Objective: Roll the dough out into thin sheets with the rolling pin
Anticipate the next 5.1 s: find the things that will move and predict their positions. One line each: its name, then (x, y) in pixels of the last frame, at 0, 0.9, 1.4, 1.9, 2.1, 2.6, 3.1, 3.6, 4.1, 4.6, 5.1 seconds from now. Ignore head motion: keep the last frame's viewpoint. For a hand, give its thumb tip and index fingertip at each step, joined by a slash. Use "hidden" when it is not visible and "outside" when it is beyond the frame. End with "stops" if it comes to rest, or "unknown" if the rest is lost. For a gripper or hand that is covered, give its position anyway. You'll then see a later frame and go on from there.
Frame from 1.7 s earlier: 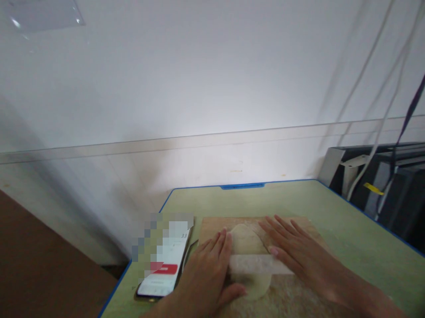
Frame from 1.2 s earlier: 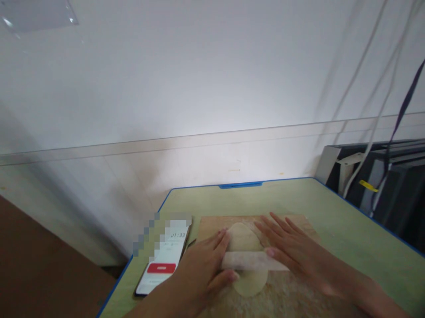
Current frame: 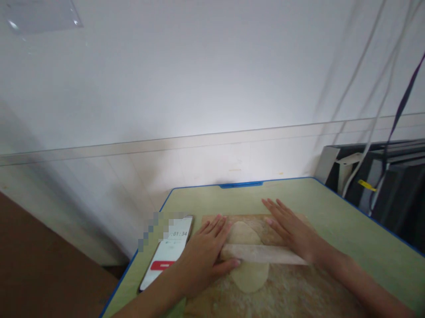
wooden rolling pin: (259, 254) (256, 258) (260, 262) (258, 256) (258, 262) (258, 254) (259, 265) (257, 256) (258, 258) stops
left hand: (237, 265)/(232, 224) (237, 295)/(237, 238) (239, 270)/(236, 235) (242, 269)/(235, 230) (244, 285)/(237, 235) (239, 259)/(235, 226) (245, 299)/(241, 242) (241, 269)/(236, 233) (242, 273)/(236, 234) (241, 275)/(237, 234) (241, 280)/(237, 235)
right hand: (266, 223)/(262, 203) (265, 231)/(259, 211) (267, 241)/(262, 217) (266, 228)/(261, 214) (268, 240)/(259, 220) (264, 223)/(259, 209) (265, 246)/(255, 225) (263, 228)/(257, 212) (263, 236)/(258, 216) stops

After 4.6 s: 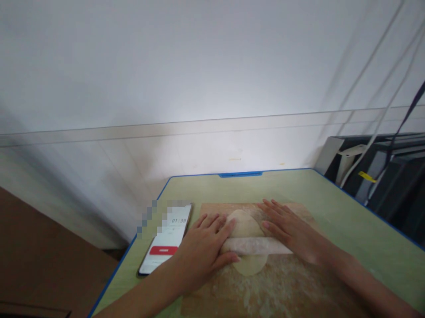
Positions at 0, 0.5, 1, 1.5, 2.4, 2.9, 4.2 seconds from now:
left hand: (240, 260)/(236, 222) (239, 264)/(236, 222) (235, 242)/(229, 210) (236, 247)/(231, 213) (234, 275)/(231, 227) (231, 267)/(229, 240) (235, 257)/(231, 239)
right hand: (262, 226)/(257, 207) (261, 227)/(256, 208) (260, 215)/(256, 200) (262, 226)/(254, 208) (261, 231)/(257, 209) (264, 246)/(276, 250) (290, 263)/(270, 231)

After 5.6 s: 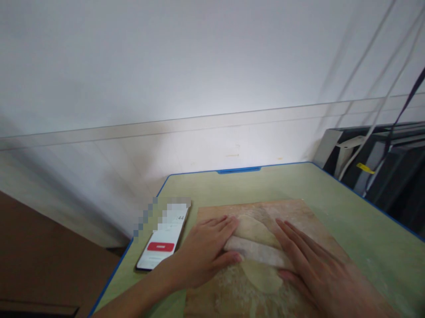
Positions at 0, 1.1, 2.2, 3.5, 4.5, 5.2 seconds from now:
wooden rolling pin: (259, 253) (254, 245) (250, 234) (252, 234) (256, 242) (257, 256)
left hand: (245, 259)/(239, 222) (224, 267)/(230, 255) (232, 267)/(230, 218) (234, 252)/(232, 215) (235, 259)/(233, 215) (236, 293)/(237, 230)
right hand: (280, 274)/(277, 232) (276, 248)/(272, 234) (276, 229)/(260, 209) (265, 220)/(257, 200) (268, 229)/(257, 205) (275, 255)/(257, 220)

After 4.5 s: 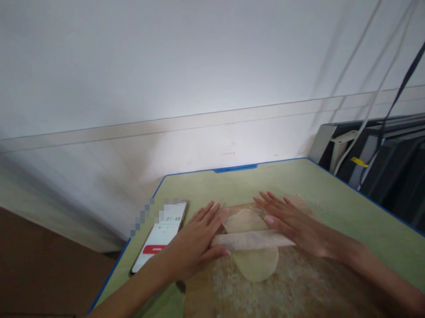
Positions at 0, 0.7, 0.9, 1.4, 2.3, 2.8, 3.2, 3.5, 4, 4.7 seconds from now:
wooden rolling pin: (254, 240) (255, 255) (257, 248) (259, 248) (260, 252) (268, 268) (266, 251) (265, 251) (265, 250) (265, 259)
left hand: (232, 259)/(230, 214) (234, 294)/(235, 229) (234, 279)/(233, 223) (223, 261)/(233, 242) (234, 284)/(235, 238) outside/(248, 246) (235, 281)/(234, 220) (238, 280)/(235, 217) (240, 279)/(236, 218) (249, 302)/(240, 234)
right hand: (266, 226)/(255, 203) (273, 252)/(254, 218) (270, 247)/(254, 214) (276, 248)/(256, 221) (278, 242)/(257, 214) (287, 278)/(260, 228) (271, 228)/(261, 200) (272, 231)/(259, 203) (270, 224)/(261, 199) (270, 231)/(258, 206)

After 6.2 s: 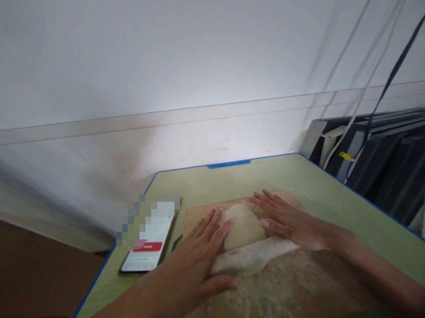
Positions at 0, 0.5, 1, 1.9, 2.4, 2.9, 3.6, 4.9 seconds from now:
wooden rolling pin: (255, 254) (256, 257) (257, 261) (259, 265) stops
left hand: (241, 296)/(233, 225) (241, 302)/(232, 222) (246, 313)/(237, 231) (243, 305)/(245, 242) (243, 305)/(236, 230) (249, 313)/(239, 236) (245, 305)/(238, 233) (233, 284)/(231, 261)
right hand: (262, 227)/(251, 201) (263, 231)/(251, 201) (262, 231)/(251, 201) (266, 240)/(251, 204) (266, 237)/(252, 204) (267, 241)/(251, 206) (272, 258)/(251, 219) (286, 291)/(256, 247)

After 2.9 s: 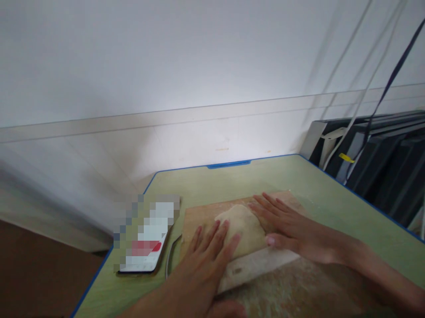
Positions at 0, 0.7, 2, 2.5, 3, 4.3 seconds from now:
wooden rolling pin: (257, 264) (259, 267) (259, 266) (258, 256) (257, 256) (264, 252)
left hand: (247, 313)/(239, 236) (244, 305)/(237, 233) (232, 284)/(230, 261) (219, 249)/(216, 236) (227, 266)/(228, 217) (229, 254)/(226, 211)
right hand: (266, 241)/(251, 206) (272, 259)/(250, 219) (285, 291)/(255, 247) (280, 283)/(251, 246) (274, 292)/(250, 228) (267, 265)/(250, 207)

